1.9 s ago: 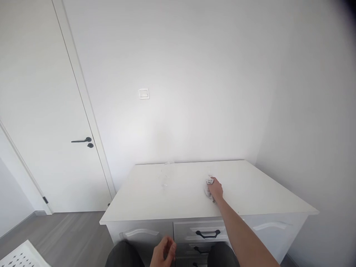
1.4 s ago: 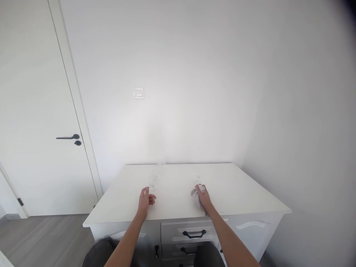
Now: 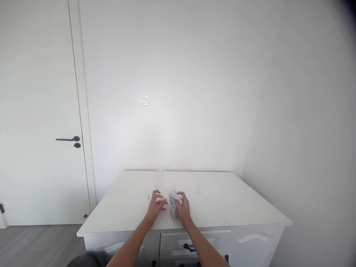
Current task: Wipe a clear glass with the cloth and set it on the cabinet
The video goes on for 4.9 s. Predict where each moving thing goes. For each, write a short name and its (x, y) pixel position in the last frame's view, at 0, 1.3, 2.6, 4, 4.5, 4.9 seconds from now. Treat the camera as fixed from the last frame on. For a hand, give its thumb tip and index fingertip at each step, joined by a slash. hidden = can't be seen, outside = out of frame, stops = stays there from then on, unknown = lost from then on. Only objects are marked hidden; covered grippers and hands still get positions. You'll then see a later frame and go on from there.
light grey cloth: (174, 202) (172, 206) (178, 204) (174, 210) (177, 218) (173, 220)
clear stemmed glass: (160, 199) (164, 202) (169, 205) (162, 213) hidden hidden
left hand: (167, 198)/(162, 194) (167, 198)/(168, 198) (159, 193)/(164, 202) (169, 224)/(169, 233) (178, 233)/(174, 246) (178, 239)/(177, 247)
right hand: (175, 198)/(177, 195) (172, 201)/(172, 193) (180, 196)/(181, 195) (178, 200)/(174, 197) (178, 203)/(178, 202) (167, 213)/(177, 203)

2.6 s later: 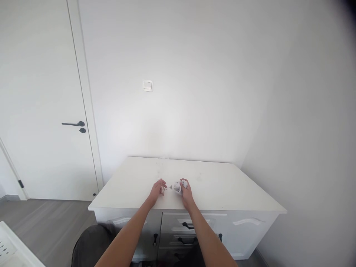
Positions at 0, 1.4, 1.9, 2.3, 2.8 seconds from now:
light grey cloth: (179, 188) (175, 192) (179, 199) (175, 201) (174, 201)
left hand: (162, 178)/(166, 186) (171, 203)/(171, 211) (180, 211)/(175, 222) (180, 216)/(178, 223) (179, 212)/(177, 222)
right hand: (181, 181)/(182, 180) (180, 184)/(176, 181) (180, 186)/(180, 186) (169, 194)/(178, 187) (175, 201)/(175, 192)

